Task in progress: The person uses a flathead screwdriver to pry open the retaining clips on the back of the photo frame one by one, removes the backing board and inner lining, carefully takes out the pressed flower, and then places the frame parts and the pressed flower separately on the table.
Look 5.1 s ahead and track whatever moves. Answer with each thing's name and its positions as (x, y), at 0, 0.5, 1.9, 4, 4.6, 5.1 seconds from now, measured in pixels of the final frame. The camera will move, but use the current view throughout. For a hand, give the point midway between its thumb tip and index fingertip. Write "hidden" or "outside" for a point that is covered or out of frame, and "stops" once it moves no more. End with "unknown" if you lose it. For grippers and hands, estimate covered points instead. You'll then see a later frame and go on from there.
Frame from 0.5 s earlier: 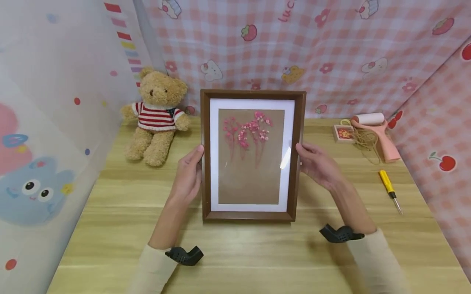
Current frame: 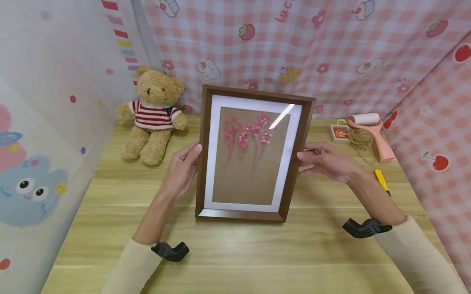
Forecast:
brown wooden photo frame: (249, 155) (257, 142) (255, 171) (249, 188) stops
yellow-handled flathead screwdriver: (385, 186) (385, 186) (385, 186) hidden (252, 160) (247, 156)
left hand: (201, 144) (203, 144) (199, 165) (214, 157) (217, 163) (217, 164)
right hand: (289, 155) (301, 145) (296, 168) unknown

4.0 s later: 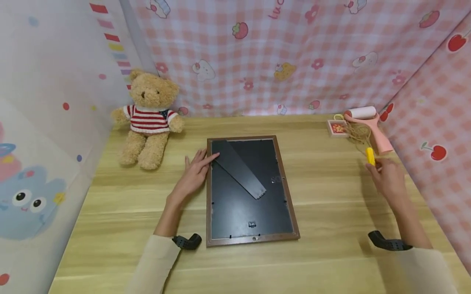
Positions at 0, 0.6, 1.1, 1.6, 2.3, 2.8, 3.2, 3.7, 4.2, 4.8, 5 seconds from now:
yellow-handled flathead screwdriver: hidden (253, 161) (246, 157) (237, 157) (230, 156) (220, 154) (215, 153) (241, 192) (238, 197) stops
left hand: (213, 158) (216, 164) (216, 165) (214, 169) (213, 169) (213, 169) (213, 169) (212, 171) (209, 178) stops

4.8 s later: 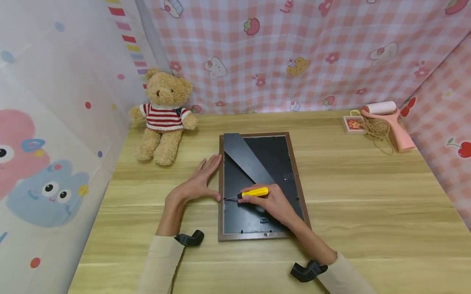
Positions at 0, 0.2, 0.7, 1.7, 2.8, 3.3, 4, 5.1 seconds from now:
brown wooden photo frame: (261, 183) (261, 183) (261, 183) (261, 183) (261, 184) (266, 184) (274, 181) (282, 179)
yellow-handled flathead screwdriver: (247, 194) (246, 195) (245, 193) (229, 188) (293, 134) (314, 140) (345, 184) (270, 163)
left hand: (221, 174) (222, 174) (222, 173) (223, 173) (226, 205) (224, 202) (217, 173) (228, 164)
right hand: (241, 193) (239, 193) (237, 193) (226, 192) (284, 136) (303, 144) (336, 188) (266, 160)

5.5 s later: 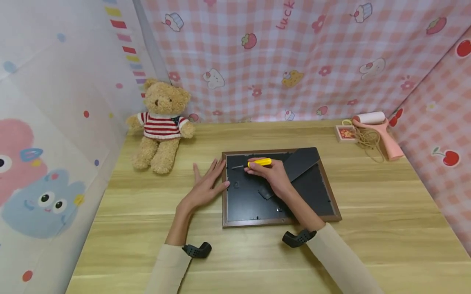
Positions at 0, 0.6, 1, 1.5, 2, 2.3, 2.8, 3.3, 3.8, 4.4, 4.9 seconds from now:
yellow-handled flathead screwdriver: (252, 164) (248, 164) (249, 164) (246, 161) (236, 155) (231, 154) (240, 154) (252, 182) (248, 183) (239, 179) (229, 178)
left hand: (227, 170) (226, 171) (226, 171) (227, 175) (227, 176) (228, 175) (226, 178) stops
right hand: (248, 162) (243, 162) (244, 162) (240, 161) (230, 160) (226, 159) (233, 159) (245, 180) (241, 182) (231, 181) (226, 182)

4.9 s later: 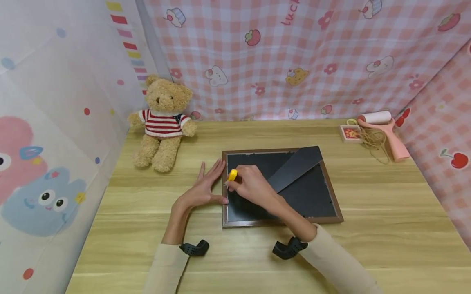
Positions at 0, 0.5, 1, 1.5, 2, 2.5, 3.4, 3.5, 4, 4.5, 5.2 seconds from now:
yellow-handled flathead screwdriver: (231, 178) (247, 164) (312, 140) (323, 151) (340, 181) (344, 223) (300, 179) (285, 172) (268, 161) (261, 161) (253, 158)
left hand: (228, 179) (228, 177) (231, 192) (225, 196) (218, 186) (232, 166) (236, 175) stops
right hand: (228, 182) (241, 167) (299, 140) (311, 155) (323, 185) (321, 221) (290, 170) (280, 167) (263, 161) (256, 161) (250, 159)

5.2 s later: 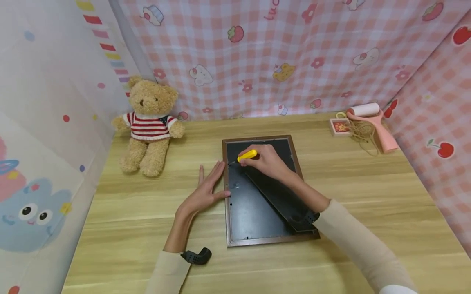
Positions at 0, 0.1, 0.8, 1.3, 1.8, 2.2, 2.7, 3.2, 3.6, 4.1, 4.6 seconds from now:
yellow-handled flathead screwdriver: (243, 158) (246, 158) (240, 152) (231, 152) (256, 185) (255, 197) (251, 196) (250, 198) (243, 195) (231, 196) hidden
left hand: (228, 175) (228, 175) (228, 175) (228, 174) (227, 182) (226, 182) (227, 182) (226, 182) (227, 183) (227, 181) (231, 193)
right hand: (240, 159) (243, 159) (234, 156) (229, 158) (250, 183) (250, 196) (246, 196) (244, 198) (238, 197) (230, 197) unknown

